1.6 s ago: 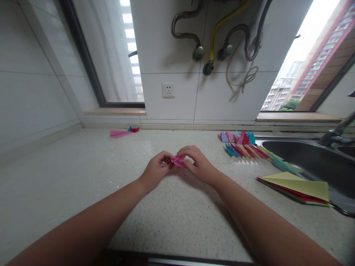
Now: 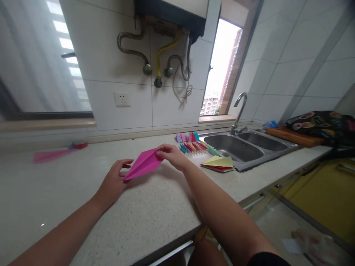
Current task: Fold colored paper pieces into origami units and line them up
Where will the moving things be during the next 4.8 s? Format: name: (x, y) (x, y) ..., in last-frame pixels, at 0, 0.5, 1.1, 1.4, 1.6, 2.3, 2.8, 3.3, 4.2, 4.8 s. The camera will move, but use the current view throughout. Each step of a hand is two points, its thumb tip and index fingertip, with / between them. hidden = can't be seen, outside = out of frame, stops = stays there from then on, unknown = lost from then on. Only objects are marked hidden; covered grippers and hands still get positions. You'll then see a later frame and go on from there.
magenta paper airplane: (144, 163) (218, 146) (222, 158) (224, 154) (226, 152) (221, 155) (218, 162) (211, 164) stops
left hand: (135, 174)/(134, 162) (138, 178)/(140, 172) (139, 179)/(140, 174) (139, 180)/(140, 175) (139, 179)/(140, 175) (139, 180)/(141, 176) (139, 180)/(141, 178) stops
right hand: (157, 153)/(156, 151) (229, 143)/(228, 142) (233, 153)/(231, 153) (233, 152)/(232, 153) (234, 150)/(235, 152) (231, 152)/(230, 153) (229, 159)/(226, 155) (220, 164)/(216, 166) (221, 165)/(218, 166) (155, 170)/(153, 171)

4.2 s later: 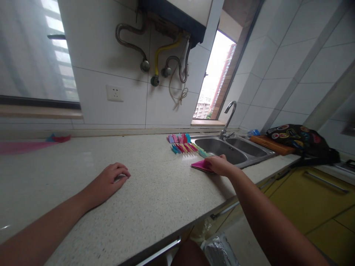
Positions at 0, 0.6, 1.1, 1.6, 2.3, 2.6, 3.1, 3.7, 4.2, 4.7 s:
red origami piece: (62, 139) (62, 139) (62, 139) (62, 139) (67, 136) (78, 140) (86, 152) (126, 142) (129, 153) (130, 152)
small blue origami piece: (50, 138) (50, 138) (50, 138) (50, 138) (65, 139) (71, 139) (82, 147) (81, 150) stops
light pink folded paper: (21, 147) (21, 147) (21, 147) (21, 147) (24, 135) (43, 135) (58, 142) (59, 147) stops
left hand: (127, 177)/(130, 178) (127, 176)/(129, 178) (114, 170)/(116, 166) (72, 148)/(70, 143) (65, 139)/(64, 135) (75, 144)/(77, 140) (79, 156)/(85, 151) (120, 145)/(122, 145) (124, 154)/(126, 154) (125, 154)/(127, 154)
right hand: (210, 166)/(207, 167) (145, 169)/(144, 169) (130, 168)/(126, 164) (130, 165)/(125, 162) (129, 163)/(124, 160) (130, 162)/(125, 160) (130, 163)/(126, 160) (135, 159)/(131, 155) (138, 149)/(136, 150) (135, 152)/(134, 152)

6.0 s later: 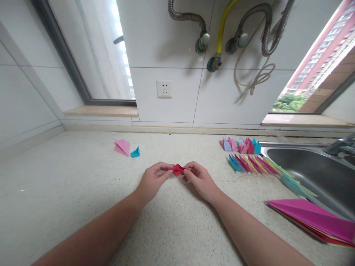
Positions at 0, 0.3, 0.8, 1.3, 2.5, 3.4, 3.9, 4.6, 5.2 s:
red origami piece: (177, 170) (176, 171) (177, 171) (178, 170) (177, 173) (179, 175) (177, 172) (179, 178) (179, 177)
left hand: (172, 171)/(174, 168) (177, 177)/(175, 164) (177, 178)/(177, 166) (172, 171)/(175, 170) (175, 174)/(176, 172) (174, 175)/(178, 171) (178, 175)/(179, 174) (177, 180)/(178, 179) (177, 178)/(178, 178)
right hand: (184, 171)/(184, 171) (184, 170)/(184, 171) (183, 174)/(181, 170) (186, 171)/(184, 172) (183, 174)/(183, 176) (182, 176)/(183, 179) (181, 174)/(183, 178) (180, 178)/(181, 181) (183, 177)/(185, 183)

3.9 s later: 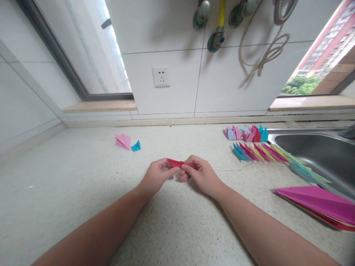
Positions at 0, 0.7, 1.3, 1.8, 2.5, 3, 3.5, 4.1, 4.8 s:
red origami piece: (178, 164) (180, 170) stops
left hand: (179, 167)/(180, 165) (178, 171)/(179, 171) (178, 170)/(179, 170) (175, 166)/(177, 166) (175, 166)/(174, 166) (179, 169)/(177, 166) (178, 168)/(176, 169) (181, 175)/(176, 176) (181, 174)/(178, 174)

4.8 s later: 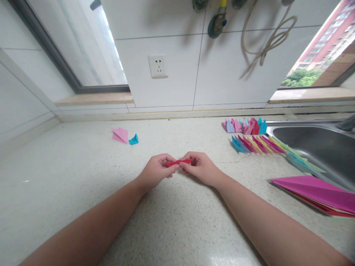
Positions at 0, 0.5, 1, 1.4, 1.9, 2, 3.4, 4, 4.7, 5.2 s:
left hand: (179, 165)/(177, 166) (178, 162)/(176, 168) (176, 163)/(175, 163) (175, 160)/(175, 159) (176, 162)/(177, 159) (176, 161)/(176, 158) (175, 159)/(178, 155) (174, 158)/(177, 153) (173, 158)/(175, 154) (173, 157)/(174, 152)
right hand: (179, 164)/(181, 166) (181, 161)/(181, 167) (180, 158)/(182, 163) (180, 160)/(180, 162) (181, 161)/(177, 159) (180, 162)/(177, 158) (182, 158)/(178, 156) (184, 156)/(180, 153) (184, 158)/(192, 160) (183, 157)/(183, 153)

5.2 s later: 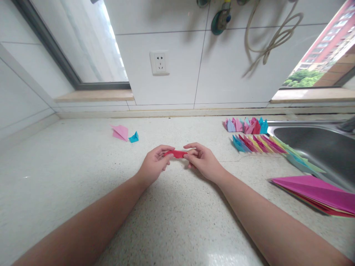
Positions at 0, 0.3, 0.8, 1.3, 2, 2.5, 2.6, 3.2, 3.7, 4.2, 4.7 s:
left hand: (174, 155)/(175, 150) (175, 156)/(176, 153) (176, 156)/(176, 146) (176, 157)/(179, 152) (177, 157)/(179, 155) (177, 159)/(177, 149) (176, 159)/(173, 143) (178, 159)/(179, 154) (177, 159)/(175, 158) (179, 159)/(179, 159) (178, 157)/(178, 158)
right hand: (184, 155)/(184, 151) (183, 156)/(181, 155) (188, 153)/(184, 152) (183, 158)/(179, 152) (183, 156)/(182, 159) (180, 160)/(179, 157) (180, 161)/(180, 157) (182, 157)/(181, 155) (183, 156)/(183, 159) stops

